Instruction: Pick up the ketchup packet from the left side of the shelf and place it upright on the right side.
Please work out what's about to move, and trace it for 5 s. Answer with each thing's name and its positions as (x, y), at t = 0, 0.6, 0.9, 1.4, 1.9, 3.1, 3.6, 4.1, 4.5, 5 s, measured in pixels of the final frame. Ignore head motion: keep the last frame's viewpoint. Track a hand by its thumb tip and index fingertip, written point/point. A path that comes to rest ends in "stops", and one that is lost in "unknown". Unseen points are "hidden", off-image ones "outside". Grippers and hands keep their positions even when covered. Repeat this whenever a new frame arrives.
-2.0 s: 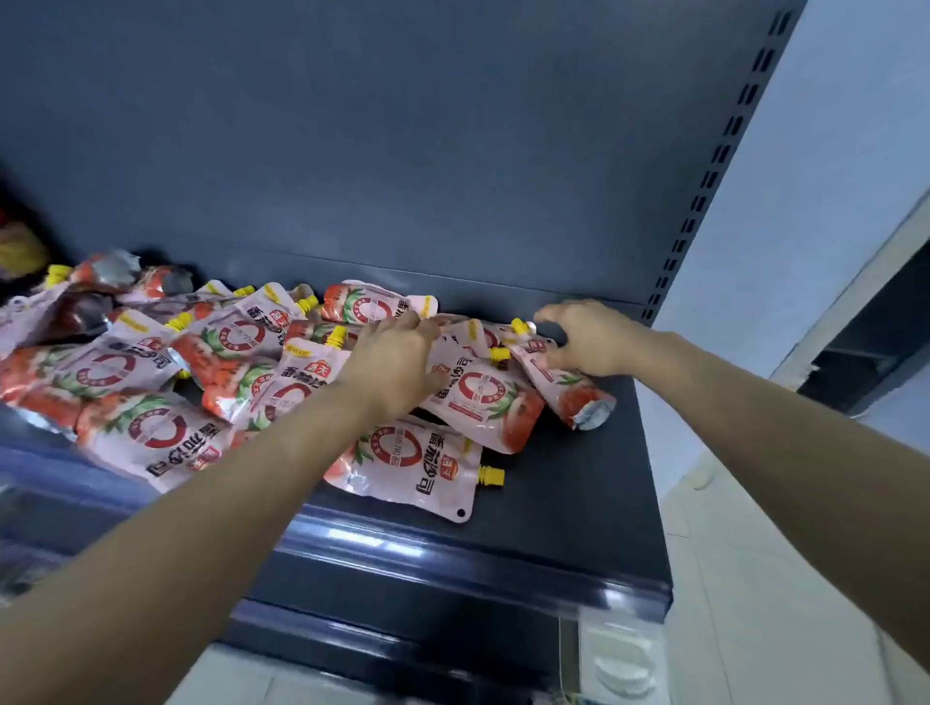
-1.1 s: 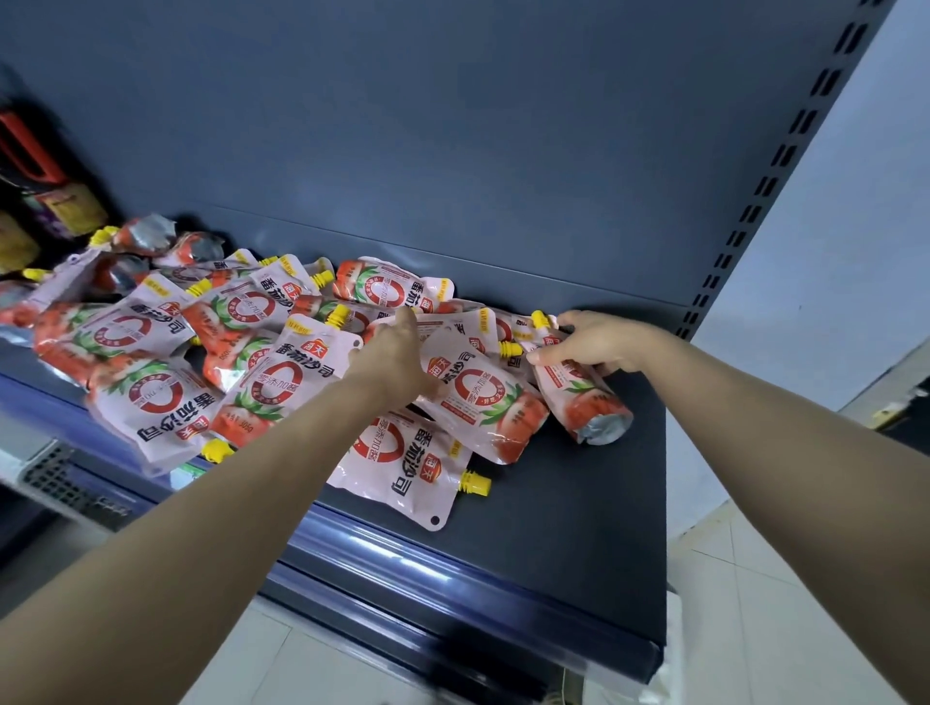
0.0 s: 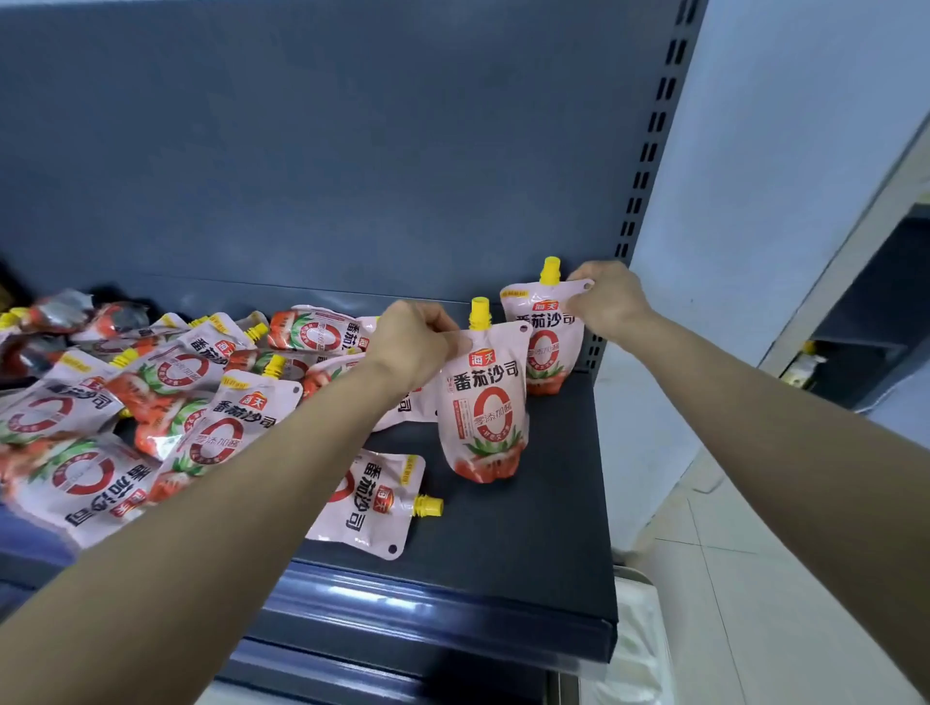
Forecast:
pink ketchup pouch with yellow cap: (543, 336) (558, 313) (534, 318) stops
pink ketchup pouch with yellow cap: (485, 400) (529, 383) (530, 384) (528, 360) stops
pink ketchup pouch with yellow cap: (363, 497) (363, 497) (363, 497) (363, 497) (363, 497) (346, 458) (411, 461) (482, 453) (522, 428) (531, 433)
pink ketchup pouch with yellow cap: (341, 381) (341, 381) (341, 381) (341, 381) (341, 381) (368, 391) (385, 400) (383, 397) (411, 400) (412, 470)
left hand: (467, 339)/(463, 344) (519, 332)/(514, 337) (519, 344)/(510, 357) (497, 350)/(486, 337) (341, 397)/(343, 374) (357, 384)/(358, 354) (384, 398)/(380, 351) (385, 377)/(381, 372) (398, 381)/(395, 375) (412, 434)/(443, 411)
right hand: (575, 306)/(565, 291) (598, 282)/(598, 250) (586, 280)/(584, 248) (547, 271)/(536, 231) (390, 391)/(379, 363) (404, 434)/(390, 401) (449, 409)/(428, 396) (512, 389)/(508, 371) (555, 364)/(536, 352) (568, 382)/(574, 367)

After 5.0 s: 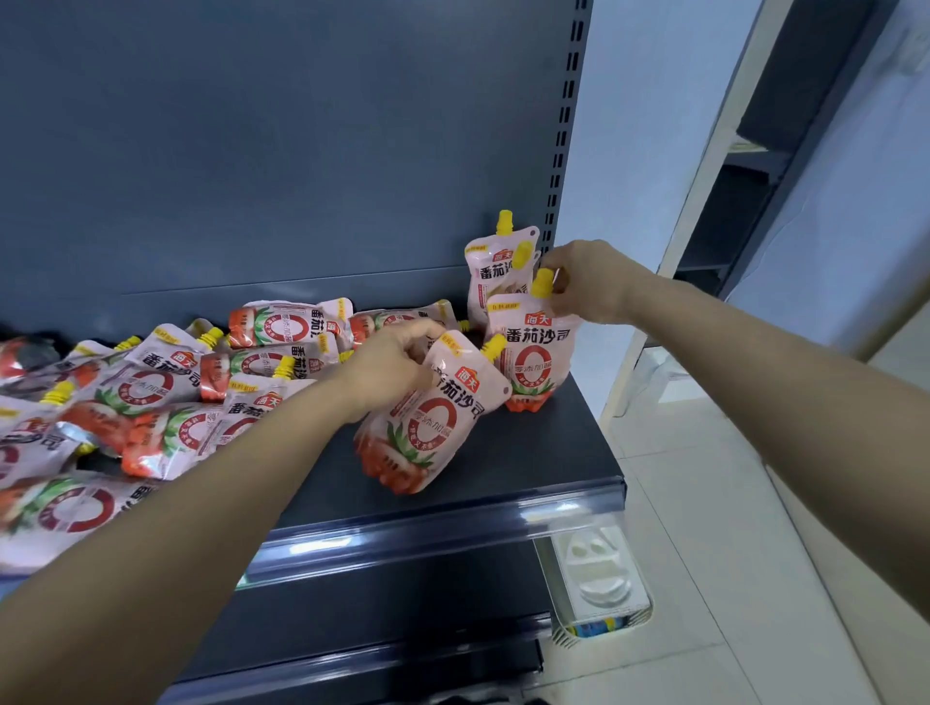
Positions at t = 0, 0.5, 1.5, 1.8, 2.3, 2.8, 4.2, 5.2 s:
pink ketchup pouch with yellow cap: (530, 350) (552, 337) (514, 323) stops
pink ketchup pouch with yellow cap: (432, 413) (506, 393) (547, 393) (498, 394) stops
pink ketchup pouch with yellow cap: (400, 321) (400, 321) (400, 321) (400, 321) (400, 321) (399, 325) (381, 299) (407, 284)
pink ketchup pouch with yellow cap: (266, 366) (266, 366) (266, 366) (266, 366) (266, 366) (266, 366) (282, 354) (318, 311)
left hand: (434, 375)/(459, 347) (472, 357)/(474, 359) (519, 390)/(523, 378) (392, 345)/(399, 332) (269, 362)/(277, 352) (279, 331)/(289, 321) (298, 349)/(324, 334) (324, 282)/(307, 279)
right hand: (550, 303)/(550, 292) (565, 296)/(560, 299) (561, 244)/(549, 247) (461, 243)/(456, 235) (392, 326)/(401, 332) (379, 317)/(427, 314) (381, 240)/(392, 250) (394, 249)/(403, 244)

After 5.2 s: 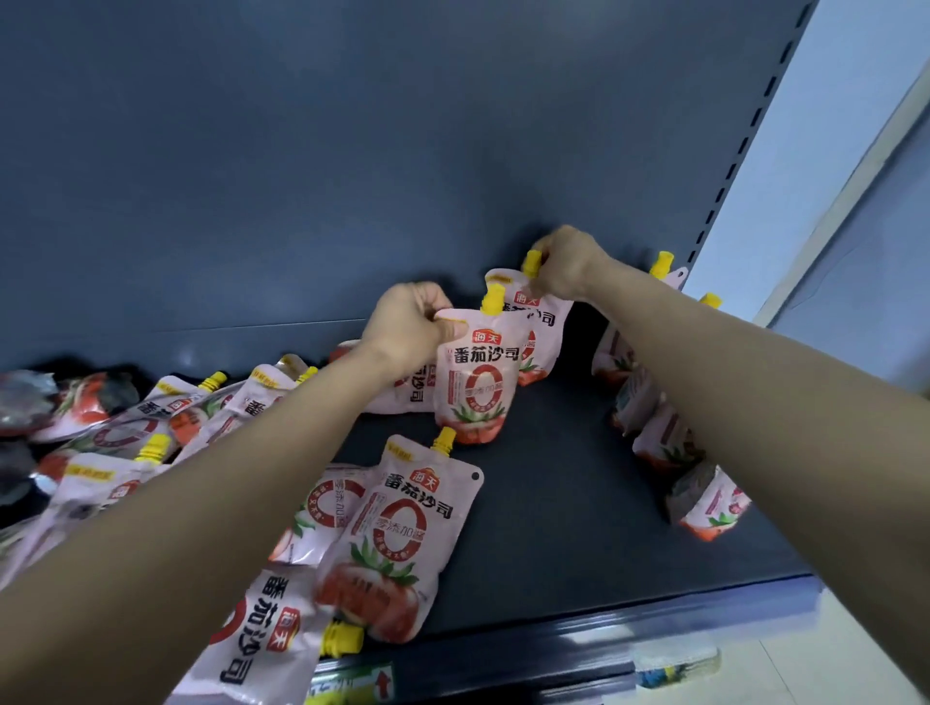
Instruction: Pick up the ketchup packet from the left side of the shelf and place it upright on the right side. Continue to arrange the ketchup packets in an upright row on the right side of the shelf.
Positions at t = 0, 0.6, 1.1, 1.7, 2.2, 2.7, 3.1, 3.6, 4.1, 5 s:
pink ketchup pouch with yellow cap: (532, 326) (518, 296) stops
pink ketchup pouch with yellow cap: (481, 372) (543, 385) (541, 371) (516, 353) stops
pink ketchup pouch with yellow cap: (398, 535) (398, 535) (398, 535) (398, 535) (399, 527) (466, 470) (533, 438) (560, 404) (595, 375) (553, 376)
pink ketchup pouch with yellow cap: (328, 509) (328, 509) (328, 509) (328, 509) (328, 509) (351, 511) (365, 498) (432, 465) (553, 471) (577, 469)
left hand: (461, 329)/(450, 328) (519, 355)/(518, 348) (522, 340)/(512, 338) (422, 403)/(421, 386) (280, 496)/(290, 474) (360, 500)/(372, 454) (398, 472)/(393, 449) (437, 409)/(417, 412) (533, 423)/(542, 393) (553, 430)/(555, 410)
right hand: (530, 289)/(536, 282) (594, 258)/(565, 257) (606, 264)/(571, 261) (479, 385)/(472, 380) (431, 493)/(442, 459) (477, 391)/(490, 378) (571, 364)/(582, 374) (580, 331)/(591, 343) (614, 335)/(594, 324) (644, 315)/(624, 318)

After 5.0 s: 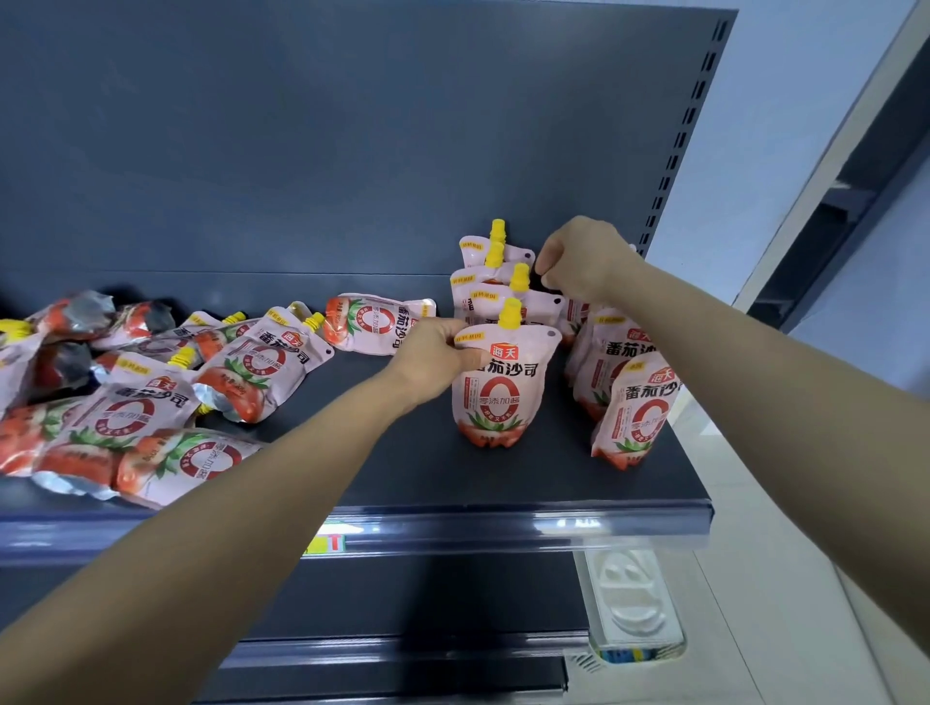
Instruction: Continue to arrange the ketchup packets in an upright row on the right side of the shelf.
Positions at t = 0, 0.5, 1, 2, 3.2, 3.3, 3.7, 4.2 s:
pink ketchup pouch with yellow cap: (500, 384) (469, 381) stops
pink ketchup pouch with yellow cap: (375, 323) (375, 323) (375, 323) (379, 320) (389, 290) (389, 286) (389, 283) (376, 262)
pink ketchup pouch with yellow cap: (186, 462) (186, 462) (181, 485) (197, 362) (248, 331) (251, 331) (283, 328) (358, 303)
left hand: (487, 356)/(493, 343) (362, 333)/(368, 321) (261, 466)/(284, 435) (256, 329)/(257, 326) (290, 308)/(279, 305) (290, 309)/(278, 305) (304, 307)/(292, 310) (362, 286)/(368, 284)
right hand: (563, 265)/(555, 272) (442, 245)/(420, 245) (367, 329)/(358, 332) (374, 320)/(410, 316) (407, 252)/(390, 243) (408, 248)/(394, 240) (402, 247)/(397, 236) (424, 220)/(420, 209)

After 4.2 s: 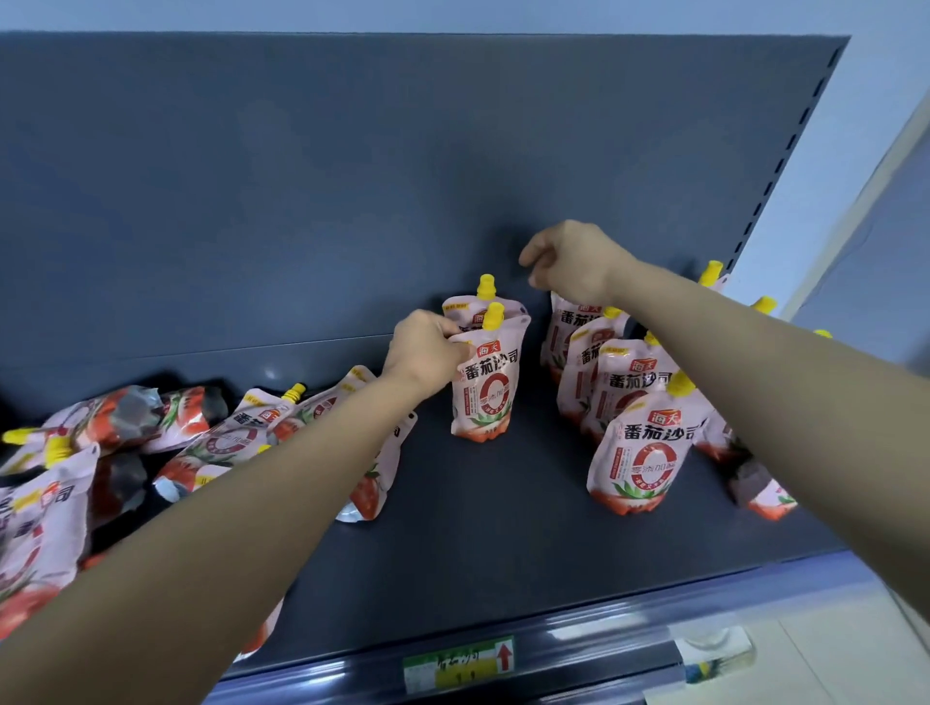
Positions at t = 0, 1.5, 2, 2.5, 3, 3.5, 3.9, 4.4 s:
pink ketchup pouch with yellow cap: (487, 378) (472, 357) stops
pink ketchup pouch with yellow cap: (375, 472) (353, 452) (341, 459) (403, 451) (485, 427) (510, 421) (533, 420) (512, 409)
pink ketchup pouch with yellow cap: hidden (313, 416) (303, 433) (357, 428) (361, 414) (376, 443) (479, 479) (509, 475)
left hand: (468, 352)/(473, 348) (294, 409)/(304, 397) (313, 401)/(321, 391) (376, 405)/(356, 375) (386, 381)/(371, 373) (382, 405)/(376, 388) (480, 454)/(459, 448) (516, 459)/(497, 461)
right hand: (537, 275)/(523, 261) (351, 437)/(373, 415) (344, 416)/(362, 401) (417, 420)/(431, 397) (489, 388)/(503, 360) (516, 377)/(522, 347) (541, 378)/(530, 347) (554, 353)/(530, 330)

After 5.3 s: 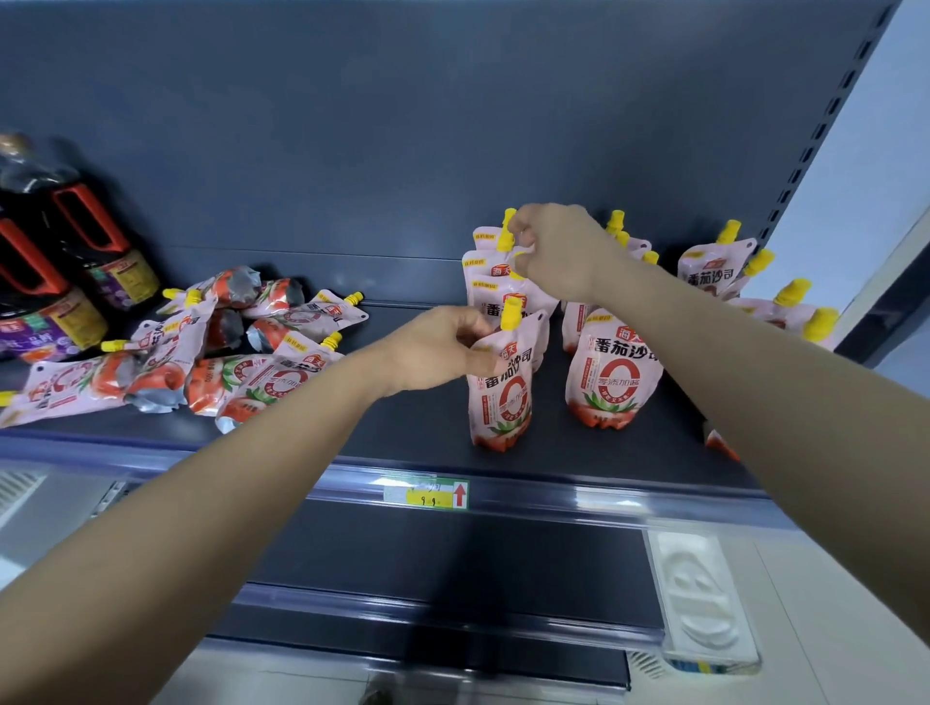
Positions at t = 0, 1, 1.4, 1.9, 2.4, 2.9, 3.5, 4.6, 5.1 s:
pink ketchup pouch with yellow cap: (503, 384) (530, 417) (530, 417) (530, 417) (530, 417) (530, 417) (530, 417) hidden hidden
pink ketchup pouch with yellow cap: (276, 381) (293, 393) (302, 366) (380, 327) (399, 327) (420, 279) (431, 257) stops
pink ketchup pouch with yellow cap: (221, 382) (221, 382) (237, 384) (285, 389) (289, 384) (326, 319) (388, 296) (390, 285) (390, 285)
pink ketchup pouch with yellow cap: (171, 356) (171, 356) (171, 356) (171, 356) (171, 356) (171, 356) (171, 356) (180, 356) (199, 363)
left hand: (506, 363)/(502, 351) (206, 349)/(210, 337) (232, 352)/(242, 338) (304, 370)/(329, 347) (317, 364)/(327, 348) (331, 281)/(314, 271) (383, 264)/(371, 262) (188, 302)/(189, 297) (176, 325)/(174, 310)
right hand: (519, 256)/(513, 229) (290, 370)/(322, 356) (301, 338)/(312, 322) (375, 294)/(382, 285) (383, 281)/(390, 274) (404, 237)/(411, 226) (422, 207)/(415, 200) (286, 310)/(316, 314) (279, 318)/(295, 316)

